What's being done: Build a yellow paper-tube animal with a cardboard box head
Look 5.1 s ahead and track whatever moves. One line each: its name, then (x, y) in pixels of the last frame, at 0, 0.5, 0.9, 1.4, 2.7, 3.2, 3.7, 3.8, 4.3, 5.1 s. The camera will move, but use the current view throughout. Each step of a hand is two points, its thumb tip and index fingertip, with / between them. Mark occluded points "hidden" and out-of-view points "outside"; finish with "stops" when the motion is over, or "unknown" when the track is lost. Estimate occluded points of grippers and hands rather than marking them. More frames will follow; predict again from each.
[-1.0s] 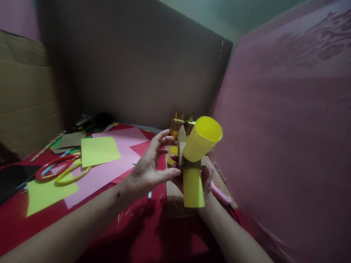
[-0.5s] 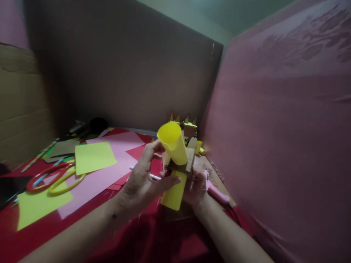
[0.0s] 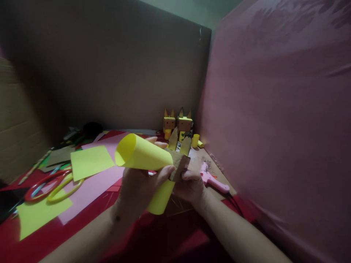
yellow paper-tube animal with cardboard box head: (169, 167) (171, 168) (171, 166) (171, 165) (180, 166) (175, 166) (176, 164) (178, 164) (188, 159) (188, 163)
left hand: (170, 165)/(155, 142) (172, 166)/(159, 148) (178, 167)/(169, 147) (169, 153)/(167, 120) (179, 153)/(180, 136) unknown
right hand: (181, 177)/(170, 164) (182, 180)/(167, 163) (184, 164)/(168, 160) (187, 161)/(167, 160) (188, 164)/(169, 160) (188, 162)/(168, 162) (189, 164)/(175, 156) (190, 165)/(177, 154) (196, 166)/(187, 150) (196, 169)/(188, 155)

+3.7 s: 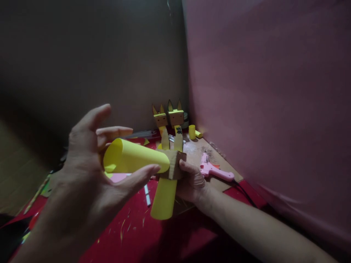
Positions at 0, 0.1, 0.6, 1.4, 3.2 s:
yellow paper-tube animal with cardboard box head: (167, 165) (168, 164) (174, 159) (176, 162) (168, 181)
left hand: (162, 172)/(110, 108) (161, 171)/(109, 106) (163, 167)/(122, 110) (176, 165)/(152, 131) unknown
right hand: (180, 162)/(165, 156) (181, 163)/(167, 154) (187, 163)/(176, 147) (186, 167)/(177, 153) (176, 176)/(168, 165)

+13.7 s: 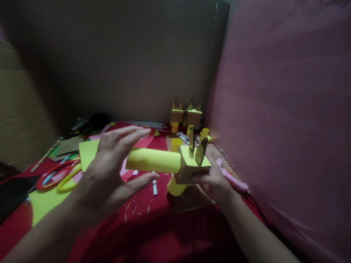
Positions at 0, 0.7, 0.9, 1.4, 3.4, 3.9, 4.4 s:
yellow paper-tube animal with cardboard box head: (184, 164) (185, 166) (185, 167) (188, 162) (210, 183) (198, 175) (194, 181)
left hand: (154, 167)/(151, 131) (167, 167)/(172, 157) (168, 167)/(172, 158) (158, 164)/(153, 134) (160, 191)/(163, 152) (189, 258)/(163, 174) (196, 238)/(187, 186)
right hand: (191, 180)/(193, 146) (188, 187)/(195, 147) (187, 188)/(194, 148) (193, 179)/(198, 146) (229, 177)/(194, 156) (211, 179)/(195, 163) (205, 179)/(193, 171)

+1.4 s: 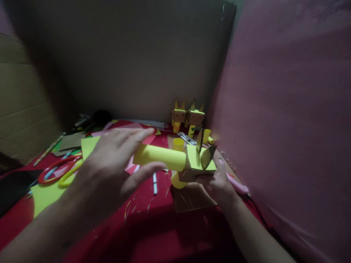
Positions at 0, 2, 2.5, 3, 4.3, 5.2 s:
yellow paper-tube animal with cardboard box head: (190, 162) (211, 184) (199, 176) (196, 181) (194, 182) (205, 150)
left hand: (161, 163)/(156, 133) (162, 190)/(166, 151) (190, 258)/(166, 173) (198, 238)/(190, 186) (195, 211)/(191, 182) (156, 158)/(150, 147)
right hand: (194, 179)/(200, 147) (231, 178)/(195, 156) (212, 180)/(196, 164) (206, 180)/(194, 171) (209, 183)/(199, 170) (210, 159)/(218, 139)

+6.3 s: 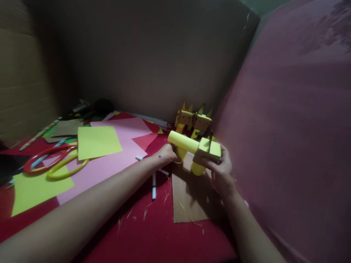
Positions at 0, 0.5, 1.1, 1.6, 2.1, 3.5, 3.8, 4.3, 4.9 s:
left hand: (185, 153)/(184, 151) (185, 154)/(184, 154) (181, 163)/(183, 155) (183, 158)/(183, 153) (182, 164)/(183, 154) unknown

